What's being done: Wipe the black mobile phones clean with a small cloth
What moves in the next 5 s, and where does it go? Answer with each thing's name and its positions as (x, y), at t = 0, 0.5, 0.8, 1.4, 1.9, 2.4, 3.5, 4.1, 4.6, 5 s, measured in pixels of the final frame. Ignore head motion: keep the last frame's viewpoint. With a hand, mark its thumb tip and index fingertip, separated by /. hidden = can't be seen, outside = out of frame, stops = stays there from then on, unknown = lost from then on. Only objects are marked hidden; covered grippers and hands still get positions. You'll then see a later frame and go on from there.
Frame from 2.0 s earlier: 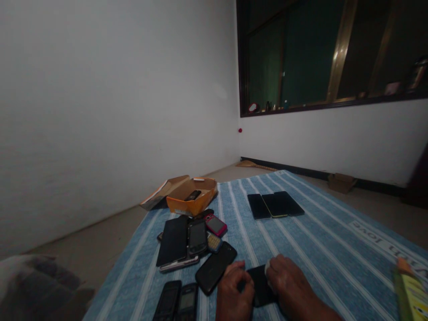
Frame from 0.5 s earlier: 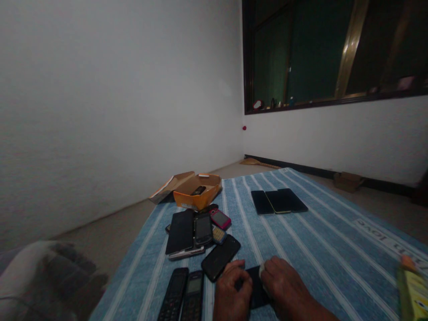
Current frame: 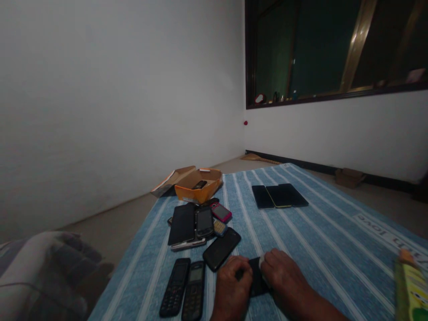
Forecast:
black smartphone: (261, 275) (261, 276) (262, 275) (266, 274) (272, 259) stops
small white cloth: (261, 262) (263, 264) (263, 263) (263, 261) (269, 252) (268, 252) (266, 255) (267, 252) (263, 253) (263, 254)
left hand: (248, 269)/(254, 277) (248, 269)/(253, 275) (247, 267)/(253, 271) (245, 265)/(248, 260) (245, 263)/(247, 254) (245, 264)/(246, 254) (246, 264)/(247, 253) (246, 265)/(247, 254) (241, 271)/(247, 255) (242, 268)/(249, 268)
right hand: (267, 268)/(264, 276) (272, 270)/(266, 278) (272, 270)/(267, 279) (271, 270)/(266, 277) (274, 255)/(270, 259) (275, 256)/(268, 260) (272, 262)/(265, 264) (274, 259)/(267, 261) (273, 264)/(263, 265) (273, 263)/(263, 264)

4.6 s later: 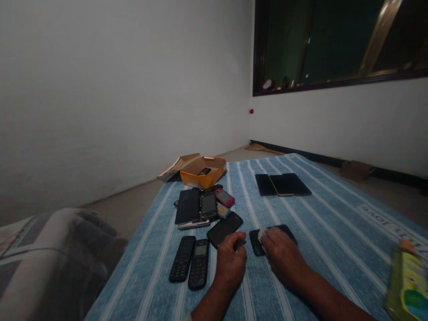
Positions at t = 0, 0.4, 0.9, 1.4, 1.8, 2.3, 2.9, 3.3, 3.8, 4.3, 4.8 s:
left hand: (241, 249)/(246, 236) (242, 247)/(248, 247) (243, 245)/(249, 249) (244, 246)/(252, 247) (246, 244)/(251, 244) (242, 239)/(243, 237) (243, 239)/(244, 238) (243, 240)/(244, 238) (244, 240)/(245, 239) (246, 241)/(247, 240) (247, 244)/(251, 244)

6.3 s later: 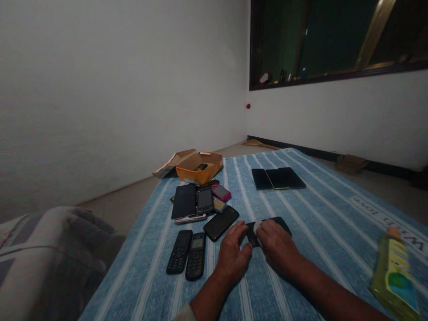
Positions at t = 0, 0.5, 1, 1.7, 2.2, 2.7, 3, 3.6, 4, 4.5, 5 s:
small white cloth: (257, 227) (251, 232) (254, 227) (252, 230) (279, 227) (260, 235) (250, 239) (248, 243) (246, 245) (247, 240) (248, 237)
left hand: (248, 247)/(250, 227) (251, 249)/(251, 223) (252, 249)/(255, 226) (253, 247)/(255, 229) (253, 251)/(255, 231) (253, 251)/(254, 227) (249, 247)/(254, 230) (248, 251)/(250, 223) (251, 256)/(248, 221) (253, 252)/(249, 219) (256, 246)/(250, 218)
right hand: (264, 239)/(256, 237) (255, 244)/(250, 244) (259, 234)/(253, 233) (256, 241)/(248, 238) (285, 234)/(277, 234) (267, 248)/(256, 241) (256, 250)/(248, 252) (243, 244)/(232, 241) (249, 242)/(239, 237) (253, 235)/(245, 234) (255, 232)/(246, 233)

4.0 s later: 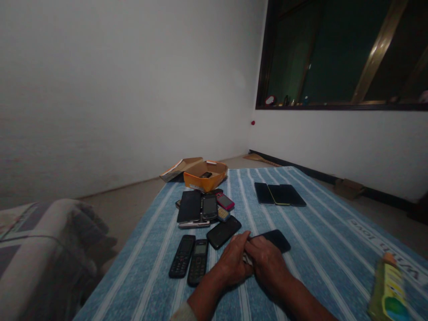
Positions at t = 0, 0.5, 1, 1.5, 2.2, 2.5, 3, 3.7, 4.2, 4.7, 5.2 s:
small white cloth: (247, 258) (248, 252) (249, 249) (248, 245) (248, 247) (254, 237) (251, 241) (249, 243) (253, 237) (261, 233) (267, 226)
left hand: (251, 270)/(249, 233) (253, 266)/(250, 231) (256, 259)/(251, 230) (257, 262)/(248, 228) (254, 262)/(248, 228) (253, 266)/(246, 229) (251, 263)/(248, 229) (255, 261)/(250, 230) (252, 262)/(250, 230) stops
right hand: (249, 255)/(240, 248) (254, 247)/(246, 246) (256, 245)/(247, 245) (255, 248)/(248, 251) (250, 245)/(247, 248) (259, 236)/(255, 239) (258, 241)/(250, 240) (253, 241)/(248, 241) (260, 238)/(253, 237) (270, 233)/(261, 231) (274, 228)/(266, 224)

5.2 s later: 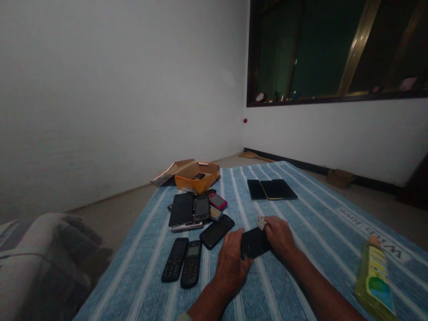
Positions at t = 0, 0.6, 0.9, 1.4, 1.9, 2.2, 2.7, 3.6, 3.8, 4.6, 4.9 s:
small white cloth: (261, 222) (259, 223) (247, 234) (250, 231) (244, 239) (242, 243) (241, 246) (240, 247) (244, 245) (277, 228) (278, 226)
left hand: (245, 261)/(244, 230) (242, 255)/(243, 227) (245, 256)/(248, 228) (244, 254)/(246, 226) (243, 253)/(239, 225) (244, 254)/(239, 223) (244, 253)/(238, 222) (243, 250)/(240, 226) (248, 251)/(243, 227) (246, 253)/(249, 249) (245, 252)/(249, 246)
right hand: (267, 224)/(260, 221) (264, 224)/(256, 222) (251, 232)/(244, 232) (256, 230)/(249, 232) (249, 236)/(243, 238) (247, 239)/(239, 240) (247, 242)/(241, 246) (245, 244)/(239, 248) (249, 243)/(244, 248) (273, 228)/(271, 233) (272, 225)/(267, 223)

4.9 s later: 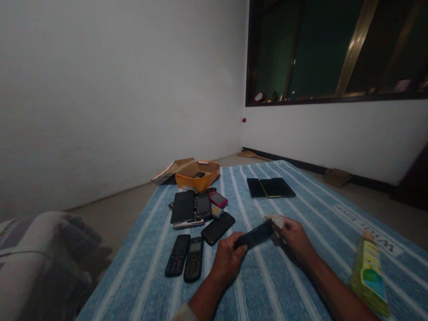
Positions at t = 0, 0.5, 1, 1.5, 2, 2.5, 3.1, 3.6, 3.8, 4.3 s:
black smartphone: (255, 235) (253, 235) (242, 238) (238, 238) (235, 236) (244, 231) (248, 239) stops
small white cloth: (278, 222) (263, 231) (239, 237) (254, 222) (249, 234) (255, 225) (247, 239) (238, 245) (243, 243) (264, 231)
left hand: (245, 248)/(249, 242) (248, 247)/(253, 237) (234, 232)/(239, 228) (234, 231)/(238, 233) (227, 226)/(231, 228) (231, 232)/(233, 226) (239, 236)/(243, 239) (238, 235)/(240, 245) stops
right hand: (271, 221)/(267, 219) (264, 228)/(253, 224) (243, 234)/(231, 230) (249, 223)/(245, 225) (243, 233)/(243, 239) (259, 229)/(255, 236) (250, 236)/(248, 239) (241, 241)/(235, 237) (246, 240)/(239, 234) (268, 230)/(257, 226)

